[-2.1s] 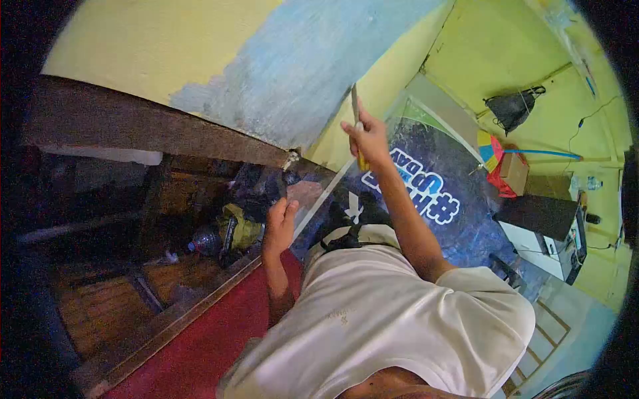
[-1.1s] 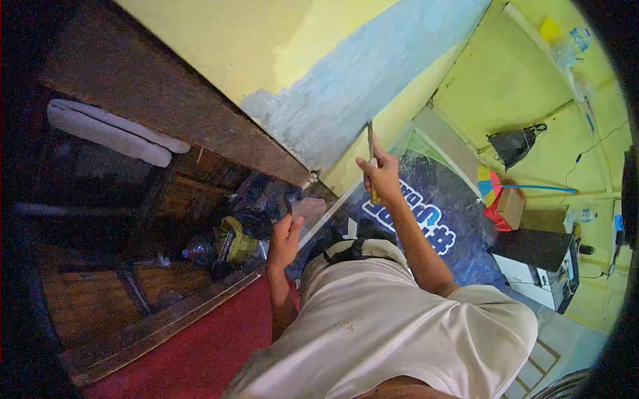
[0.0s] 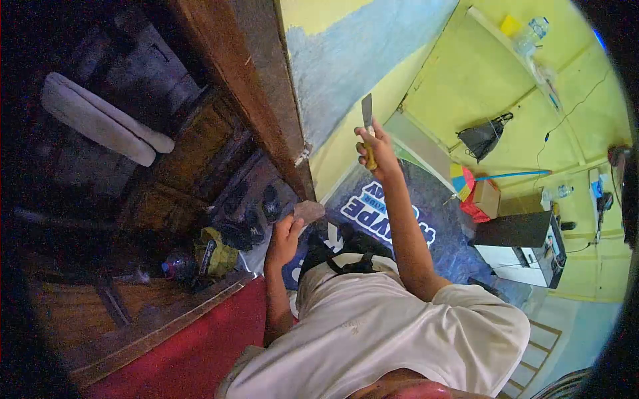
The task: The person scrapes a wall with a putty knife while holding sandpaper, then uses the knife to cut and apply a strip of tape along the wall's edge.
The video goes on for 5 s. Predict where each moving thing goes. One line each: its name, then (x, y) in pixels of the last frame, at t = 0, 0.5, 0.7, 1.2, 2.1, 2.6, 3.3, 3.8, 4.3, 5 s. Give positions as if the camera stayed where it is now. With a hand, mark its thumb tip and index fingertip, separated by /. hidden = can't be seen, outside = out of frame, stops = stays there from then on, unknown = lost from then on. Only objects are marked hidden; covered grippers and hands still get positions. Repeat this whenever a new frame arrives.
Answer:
putty knife with yellow handle: (368, 131) (357, 137) (360, 131) (361, 130) (362, 135) (363, 134) (362, 137) (360, 138) (364, 130) (366, 126)
reddish-brown piece of sandpaper: (309, 212) (295, 221) (294, 221) (299, 213) (311, 200) (310, 188) (304, 186) (304, 188) (300, 187) (305, 178)
left hand: (300, 219)/(301, 218) (289, 229)/(288, 230) (287, 229)/(285, 234) (293, 222)/(291, 225) (304, 207)/(303, 206) (304, 193)/(303, 200) (297, 191)/(299, 190) (296, 195)/(296, 199) (293, 192)/(292, 195) (296, 184)/(299, 187)
right hand: (360, 131)/(366, 114) (344, 136)/(354, 119) (347, 131)/(357, 114) (351, 131)/(357, 117) (350, 135)/(354, 120) (351, 135)/(360, 116) (351, 132)/(359, 115) (349, 137)/(358, 118) (351, 129)/(358, 114) (354, 124)/(354, 116)

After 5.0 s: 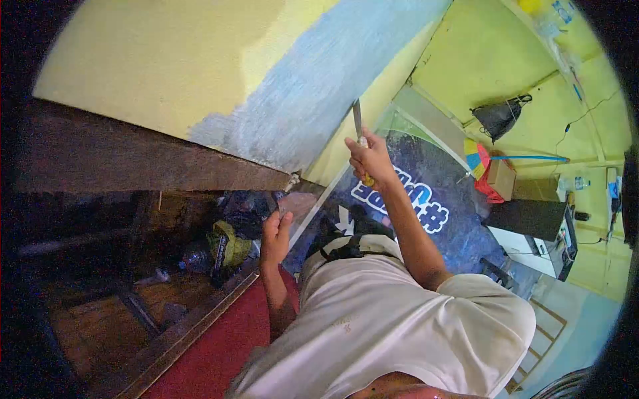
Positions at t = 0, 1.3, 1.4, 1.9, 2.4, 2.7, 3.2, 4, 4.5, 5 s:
putty knife with yellow handle: (362, 142) (371, 176) (371, 186) (376, 191) (371, 153) (362, 145) stops
reddish-brown piece of sandpaper: (297, 204) (313, 199) (310, 198) (311, 198) (317, 213) (298, 214) (301, 215) (304, 215) (310, 209) (312, 212)
left hand: (288, 214)/(292, 213) (304, 207)/(298, 216) (304, 206)/(300, 214) (304, 210)/(306, 203) (311, 223)/(308, 229) (292, 224)/(293, 227) (293, 226)/(293, 228) (297, 223)/(299, 219) (302, 218)/(302, 216) (303, 220)/(304, 215)
right hand: (347, 142)/(348, 128) (360, 185)/(361, 159) (360, 196)/(357, 166) (371, 209)/(360, 179) (358, 160)/(363, 134) (348, 148)/(358, 125) stops

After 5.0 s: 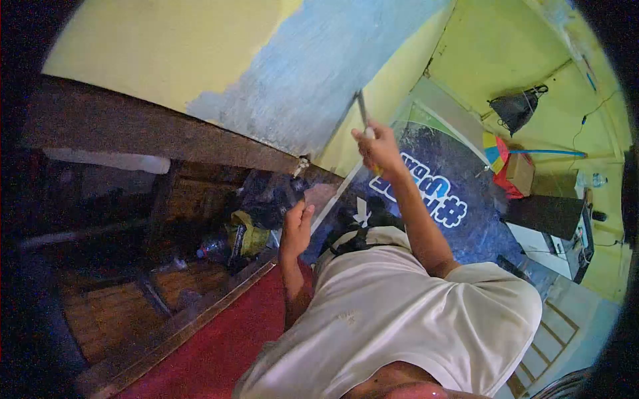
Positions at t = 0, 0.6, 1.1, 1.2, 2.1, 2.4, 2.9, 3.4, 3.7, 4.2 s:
putty knife with yellow handle: (368, 132) (374, 122) (369, 131) (375, 120) (377, 117) (375, 121) (376, 119) (372, 125) (375, 120) (372, 126)
reddish-brown piece of sandpaper: (319, 196) (318, 195) (316, 191) (317, 189) (317, 188) (317, 189) (319, 195) (322, 206) (318, 212) (318, 210)
left hand: (310, 202)/(312, 198) (309, 205)/(306, 212) (308, 199)/(309, 200) (308, 201)/(308, 205) (309, 198)/(308, 201) (309, 199)/(307, 205) (310, 206)/(313, 198) (312, 216)/(313, 215) stops
right hand: (351, 134)/(360, 110) (359, 121)/(360, 108) (355, 127)/(358, 111) (359, 124)/(361, 109) (361, 116)/(363, 108) (359, 122)/(360, 110) stops

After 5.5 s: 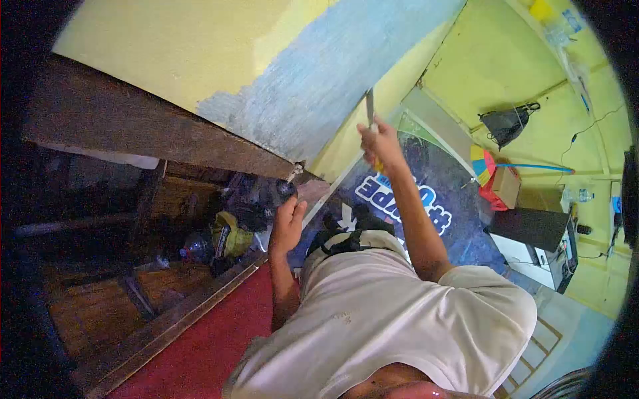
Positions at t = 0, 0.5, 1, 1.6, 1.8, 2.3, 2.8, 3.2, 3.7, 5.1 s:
putty knife with yellow handle: (373, 129) (375, 126) (371, 129) (374, 126) (366, 136) (373, 151) (369, 133) (376, 120) (365, 136) (362, 210)
reddish-brown piece of sandpaper: (313, 192) (309, 197) (306, 202) (299, 204) (296, 203) (294, 202) (286, 204) (289, 203) (296, 203) (303, 201)
left hand: (305, 199)/(299, 208) (300, 208)/(299, 212) (299, 213)/(298, 217) (289, 214)/(288, 218) (286, 212)/(285, 217) (284, 212)/(284, 216) (277, 216)/(277, 222) (280, 215)/(278, 222) (288, 213)/(285, 220) (294, 212)/(295, 213)
right hand: (359, 127)/(361, 119) (360, 122)/(362, 117) (355, 127)/(358, 119) (358, 124)/(359, 114) (351, 135)/(356, 119) (360, 154)/(360, 145) (354, 132)/(356, 123) (362, 115)/(364, 114) (351, 134)/(354, 132) (361, 223)/(353, 214)

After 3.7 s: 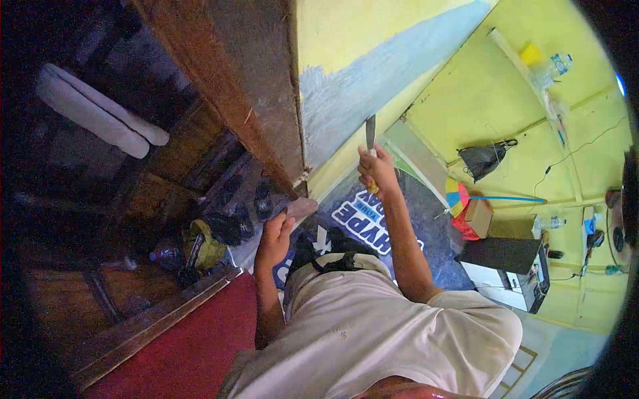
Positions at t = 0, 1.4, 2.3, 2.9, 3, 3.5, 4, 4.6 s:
putty knife with yellow handle: (371, 153) (362, 220) (353, 246) (362, 189) (352, 185) (347, 178) stops
reddish-brown piece of sandpaper: (301, 208) (304, 208) (302, 238) (301, 251) (295, 250) (283, 246) (287, 243) (291, 238)
left hand: (292, 217)/(286, 224) (296, 218)/(294, 220) (295, 247)/(298, 240) (290, 256)/(290, 249) (285, 255)/(286, 249) (275, 253)/(276, 245) (279, 250)/(279, 243) (284, 245)/(281, 240)
right hand: (359, 149)/(362, 148) (361, 232)/(352, 224) (349, 261)/(339, 245) (353, 195)/(356, 167) (341, 188)/(352, 164) (337, 172)/(349, 155) (338, 172)/(349, 155) (342, 168)/(351, 148)

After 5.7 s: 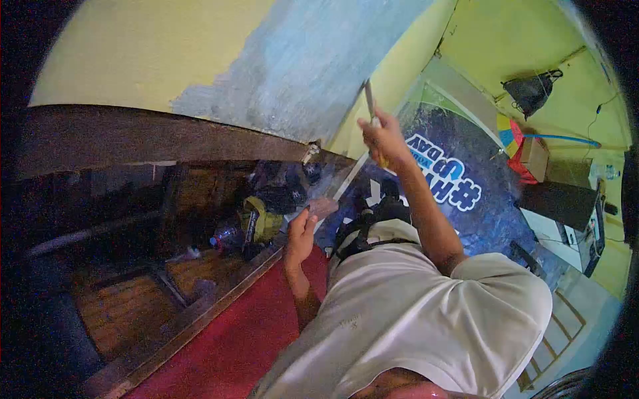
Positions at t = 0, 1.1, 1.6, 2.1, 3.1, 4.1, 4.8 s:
putty knife with yellow handle: (375, 123) (373, 127) (374, 121) (372, 128) (369, 134) (373, 131) (377, 122)
reddish-brown piece of sandpaper: (323, 207) (324, 203) (323, 205) (321, 206) (322, 210) (327, 201) (335, 200)
left hand: (316, 216)/(314, 209) (315, 212)/(317, 203) (314, 215)/(314, 206) (310, 216)/(310, 204) (312, 219)/(313, 208) (317, 210)/(317, 202) (326, 209)/(330, 199)
right hand: (358, 123)/(365, 98) (358, 131)/(362, 109) (358, 121)/(363, 100) (355, 130)/(356, 113) (354, 134)/(360, 110) (360, 132)/(366, 107) (364, 127)/(372, 101)

